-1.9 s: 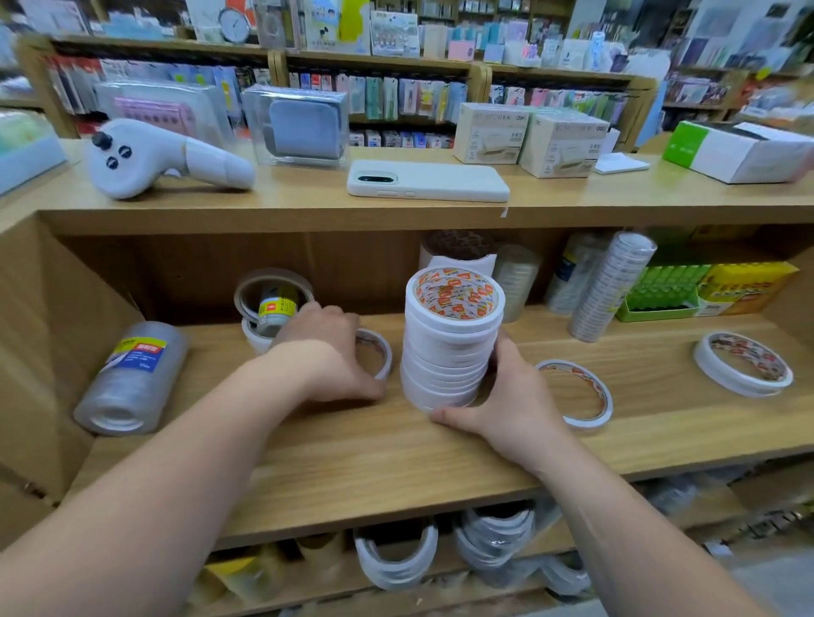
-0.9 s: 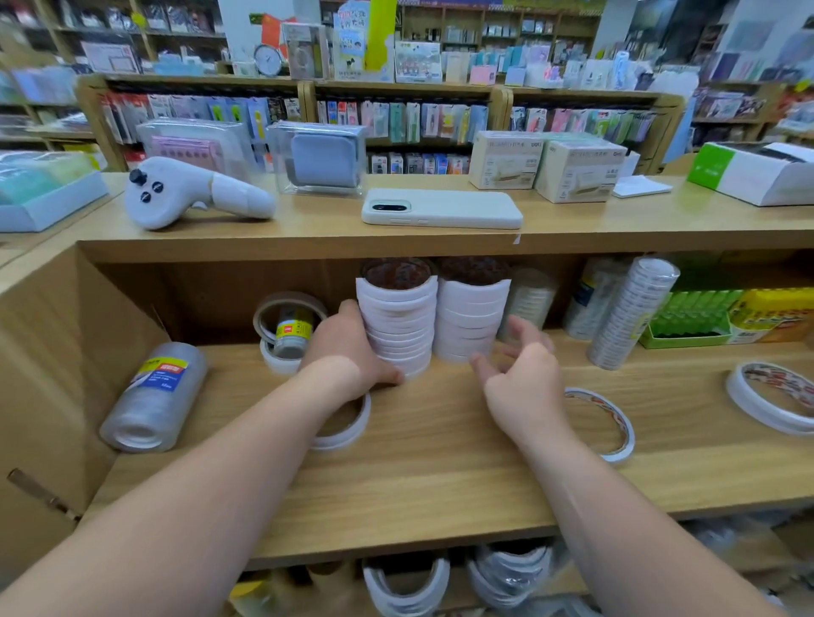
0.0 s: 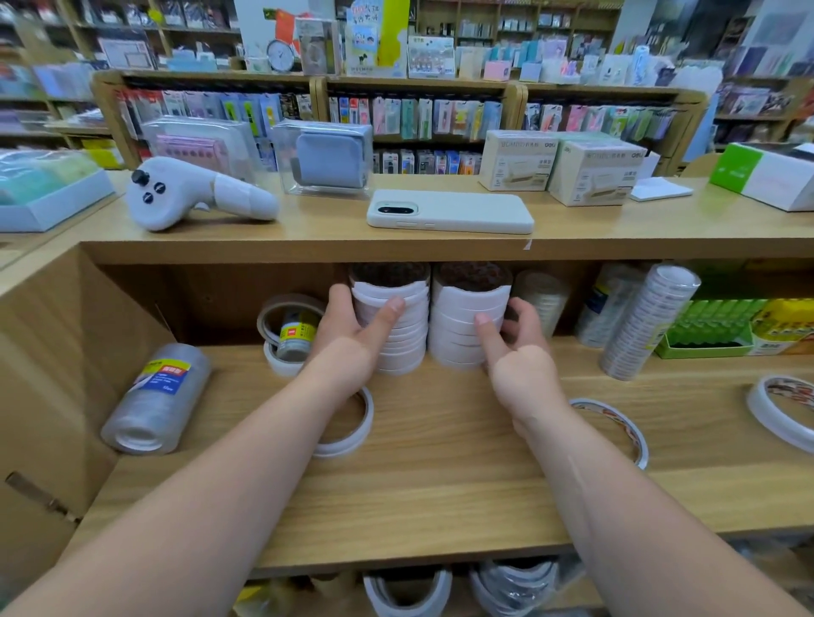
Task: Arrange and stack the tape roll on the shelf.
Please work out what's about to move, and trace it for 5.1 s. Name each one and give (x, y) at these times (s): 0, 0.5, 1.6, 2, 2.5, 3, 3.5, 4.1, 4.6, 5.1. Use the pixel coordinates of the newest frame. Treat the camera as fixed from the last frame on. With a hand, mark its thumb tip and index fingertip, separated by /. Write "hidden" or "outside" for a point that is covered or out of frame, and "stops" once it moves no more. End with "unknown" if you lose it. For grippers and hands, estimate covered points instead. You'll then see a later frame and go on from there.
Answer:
short clear tape pack with yellow label: (296, 336) (296, 336) (299, 333) (293, 399) (295, 417) (308, 403) (482, 376) stops
white tape roll with dark-printed core: (291, 319) (291, 319) (303, 320) (301, 396) (287, 418) (282, 440) (306, 425) (282, 427) (291, 436) (449, 442)
wide white tape roll with orange-printed core: (285, 360) (285, 360) (316, 352) (307, 421) (311, 439) (292, 460) (316, 441) (306, 448) stops
thin white tape rolls with orange-printed core: (341, 422) (341, 422) (351, 417) (386, 412) (393, 415) (393, 415) (393, 415) (399, 414) (394, 438) (458, 462)
thin white tape roll: (607, 435) (607, 435) (607, 435) (607, 435) (607, 435) (607, 435) (607, 435) (607, 435) (607, 435) (584, 437)
left hand: (397, 294)/(365, 307) (398, 289)/(368, 299) (331, 366)/(286, 316) (323, 449)/(290, 361) (322, 464)/(267, 409) (306, 463)/(270, 422) (335, 483)/(309, 359) (316, 475)/(291, 373) (330, 474)/(299, 372) (494, 502)/(457, 378)
right hand: (476, 311)/(497, 296) (469, 310)/(498, 298) (336, 464)/(378, 435) (373, 453)/(417, 437) (312, 464)/(329, 358) (308, 387)/(334, 394) (472, 368)/(494, 337) (379, 445)/(404, 418) (406, 486)/(423, 473) (533, 470)/(538, 447)

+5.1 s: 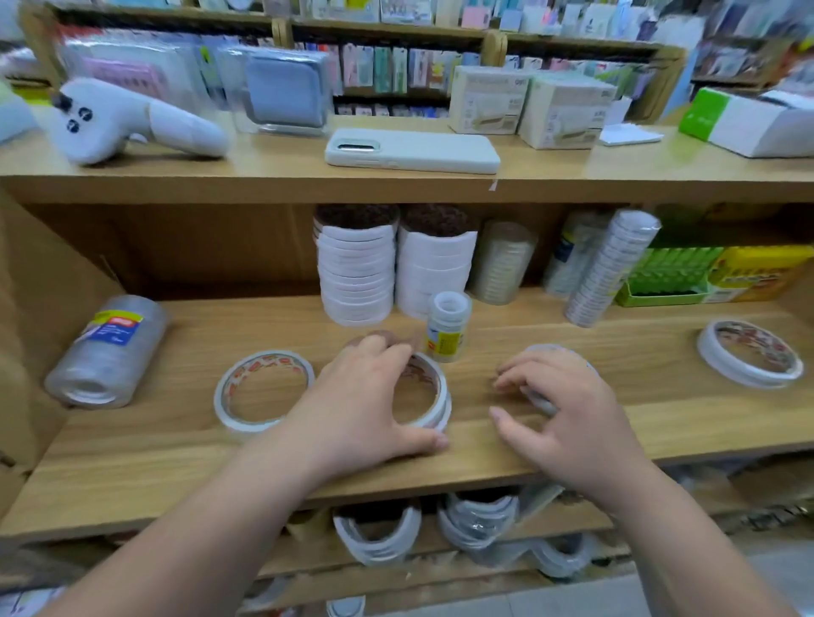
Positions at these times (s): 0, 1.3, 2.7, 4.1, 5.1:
white tape roll with dark-printed core: (412, 385) (505, 398) (527, 374) (548, 361) (474, 406)
thin white tape rolls with orange-printed core: (421, 405) (525, 416) (578, 389) (578, 389) (655, 398)
thin white tape roll: (544, 379) (584, 402) hidden hidden hidden
pair of white tape rolls with orange-printed core: (749, 352) (749, 352) (688, 357) (591, 377) (657, 378)
left hand: (455, 438)/(422, 325) (538, 464)/(478, 345) (614, 430)/(530, 317) (628, 413)/(537, 309) (644, 372)/(554, 311)
right hand: (493, 409)/(500, 388) (534, 459)/(504, 345) (660, 388)/(676, 321) (624, 441)/(600, 293) (740, 345)/(645, 314)

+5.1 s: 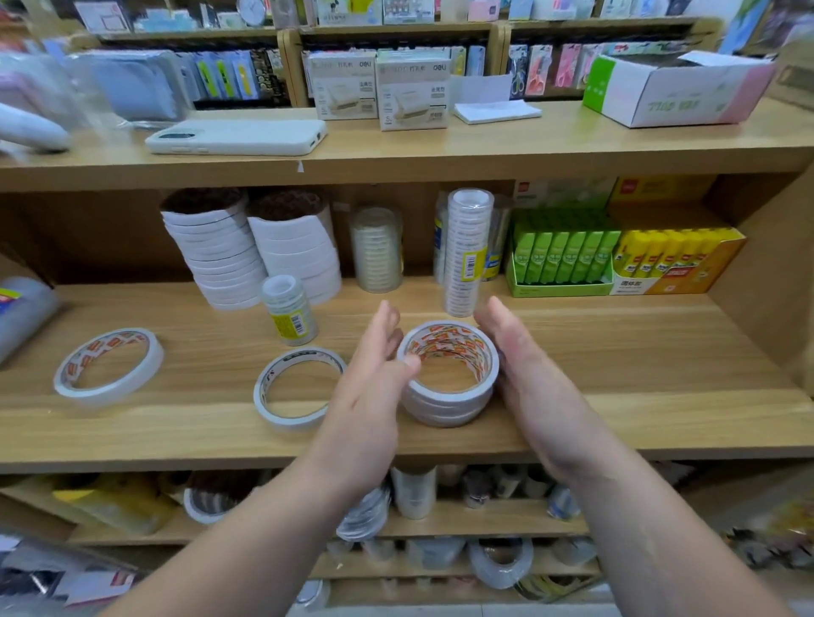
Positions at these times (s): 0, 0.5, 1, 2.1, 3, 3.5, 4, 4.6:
wide white tape roll with orange-printed core: (109, 365) (109, 365) (109, 365) (109, 365) (109, 365) (109, 365) (109, 365) (130, 355)
thin white tape rolls with orange-printed core: (446, 385) (445, 377) (444, 371) (421, 348) (158, 333) (131, 291) (131, 299) (128, 298)
pair of white tape rolls with orange-printed core: (446, 364) (445, 354) (445, 350) (421, 328) (146, 314) (120, 272) (120, 277) (116, 277)
left hand: (428, 356)/(381, 294) (429, 362)/(422, 309) (445, 419)/(423, 300) (423, 404)/(409, 307) (140, 395)/(155, 295) (122, 319)/(126, 270) (127, 330)/(125, 272) (126, 321)/(82, 256)
right hand: (484, 325)/(462, 298) (439, 352)/(449, 318) (448, 424)/(449, 315) (437, 403)/(435, 312) (151, 391)/(177, 305) (97, 318)/(155, 269) (124, 327)/(167, 281) (118, 404)/(202, 310)

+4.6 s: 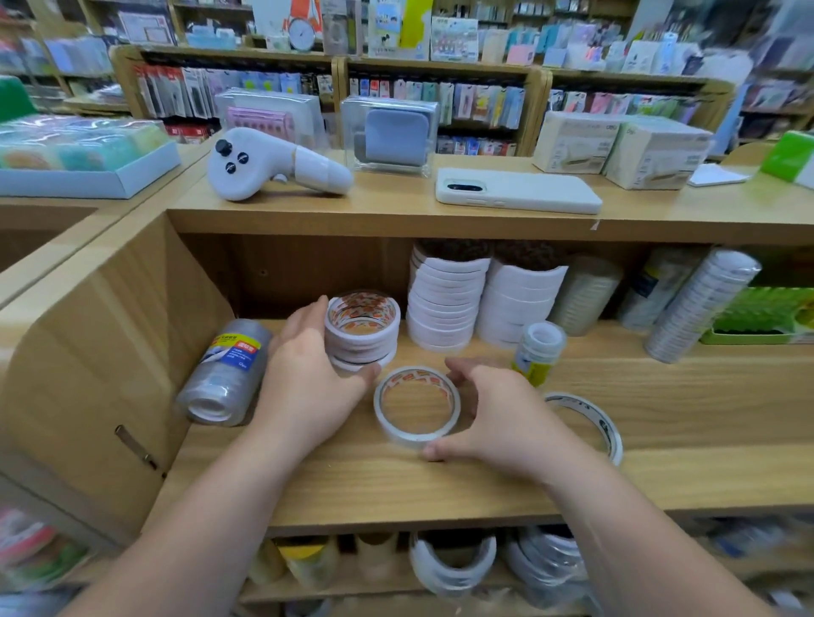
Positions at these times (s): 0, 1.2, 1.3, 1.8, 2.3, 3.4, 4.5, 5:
white tape roll with dark-printed core: (585, 429) (585, 429) (585, 429) (585, 429) (585, 429) (619, 393) (562, 257) (541, 253)
wide white tape roll with orange-printed core: (417, 406) (584, 265) (570, 263) (553, 256) (552, 258) (580, 265) stops
thin white tape rolls with orange-printed core: (361, 341) (377, 339) stops
pair of white tape rolls with orange-printed core: (361, 321) (378, 320) stops
left hand: (372, 365)/(319, 297) (512, 318)/(510, 270) (507, 320)/(504, 270) (512, 322)/(515, 260) (513, 324)/(511, 265) (618, 426)/(574, 346) (507, 323)/(505, 260) (504, 320)/(516, 252)
right hand: (416, 458)/(442, 355) (554, 289)/(582, 261) (548, 286)/(574, 259) (536, 268)/(551, 261) (543, 269)/(563, 274) (646, 461)/(604, 350) (550, 268)/(590, 250) (560, 255)/(561, 251)

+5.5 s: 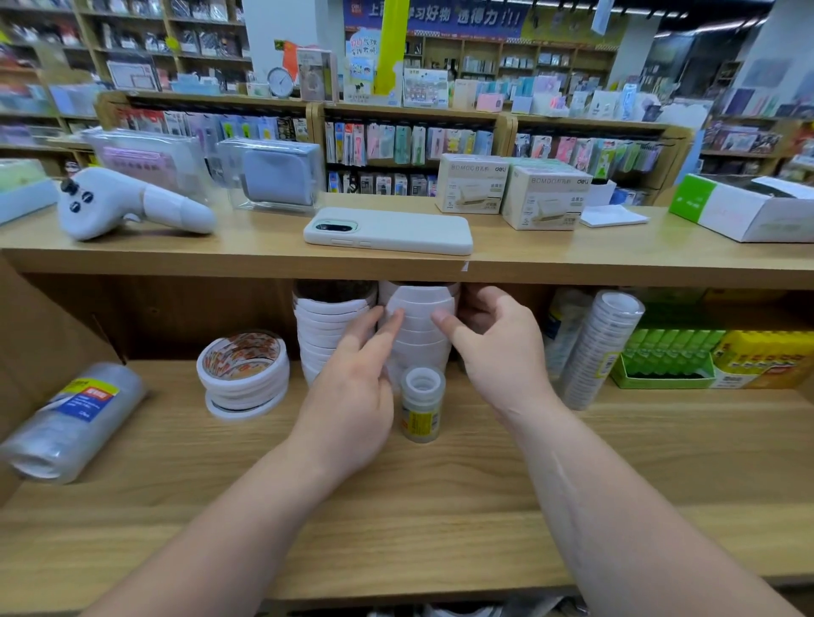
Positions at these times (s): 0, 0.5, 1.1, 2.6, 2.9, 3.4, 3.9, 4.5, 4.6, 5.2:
thin white tape rolls with orange-printed core: (244, 384) (244, 384) (258, 381) (238, 442) (237, 442) (235, 441) (233, 439) (234, 441) (238, 437) (261, 359)
pair of white tape rolls with orange-printed core: (243, 364) (243, 364) (257, 358) (234, 421) (233, 421) (231, 422) (229, 421) (231, 419) (235, 417) (259, 341)
left hand: (374, 363)/(397, 301) (338, 387)/(355, 351) (276, 409)/(241, 335) (226, 503)/(192, 365) (227, 497)/(195, 369) (226, 495)/(208, 377) (226, 491)/(216, 382) (239, 499)/(195, 367) (248, 491)/(194, 365) (284, 394)/(226, 350)
right hand: (434, 311)/(452, 292) (423, 379)/(452, 352) (393, 407)/(431, 387) (239, 502)/(282, 358) (241, 500)/(275, 367) (250, 469)/(267, 392) (252, 465)/(257, 393) (241, 451)/(294, 369) (306, 416)/(338, 373) (470, 325)/(429, 328)

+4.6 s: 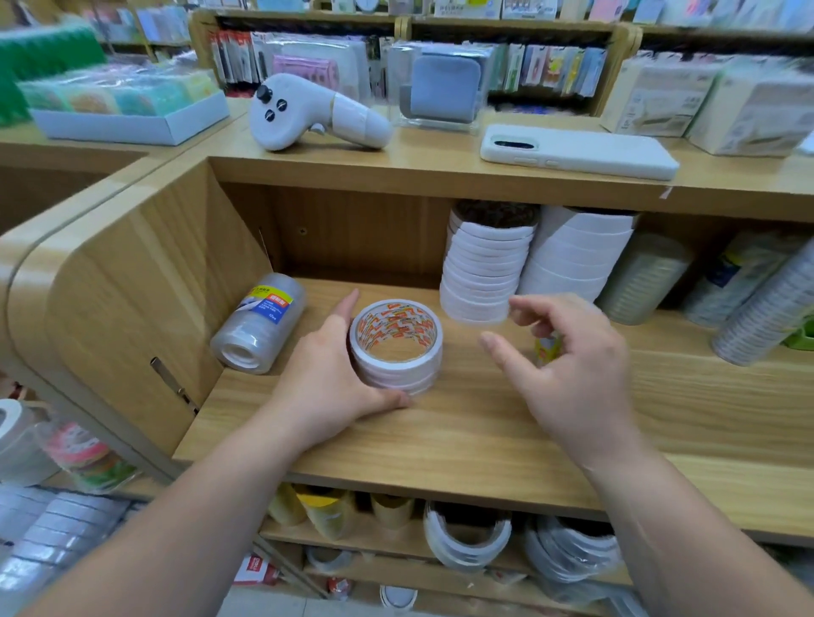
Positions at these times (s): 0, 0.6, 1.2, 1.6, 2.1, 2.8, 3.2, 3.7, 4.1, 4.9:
tall stack of wide white tape rolls: (572, 262) (574, 270) (546, 270) (542, 268) (516, 268) stops
short clear tape pack with yellow label: (549, 347) (549, 347) (549, 347) (549, 347) (549, 347) (507, 342) (552, 355) (770, 387) outside outside
long clear tape pack with blue and yellow label: (258, 322) (258, 322) (258, 322) (258, 322) (258, 322) (274, 312) (381, 373) (667, 358) (708, 313) (696, 282)
thin white tape rolls with orange-printed core: (396, 355) (401, 286) (383, 286) (381, 284) (359, 285) stops
pair of white tape rolls with orange-printed core: (396, 336) (402, 269) (383, 269) (381, 266) (358, 268) stops
stack of yellowish clear tape: (645, 277) (645, 277) (645, 277) (645, 277) (645, 277) (645, 277) (645, 277) (645, 277) (645, 277) (629, 270)
left hand: (415, 403)/(355, 285) (427, 321)/(372, 274) (373, 324)/(341, 266) (383, 323)/(348, 265) (368, 337)/(340, 283) (289, 367)/(253, 311) (392, 411)/(364, 326) (686, 400)/(652, 328) (728, 346)/(681, 281) (686, 307)/(604, 279)
right hand: (485, 340)/(510, 302) (664, 262)/(589, 267) (640, 264)/(570, 269) (621, 261)/(547, 263) (595, 267)/(523, 274) (481, 370)/(504, 331) (524, 383)/(550, 337) (723, 415)/(743, 380) (794, 425)/(809, 400) (763, 412)/(792, 369)

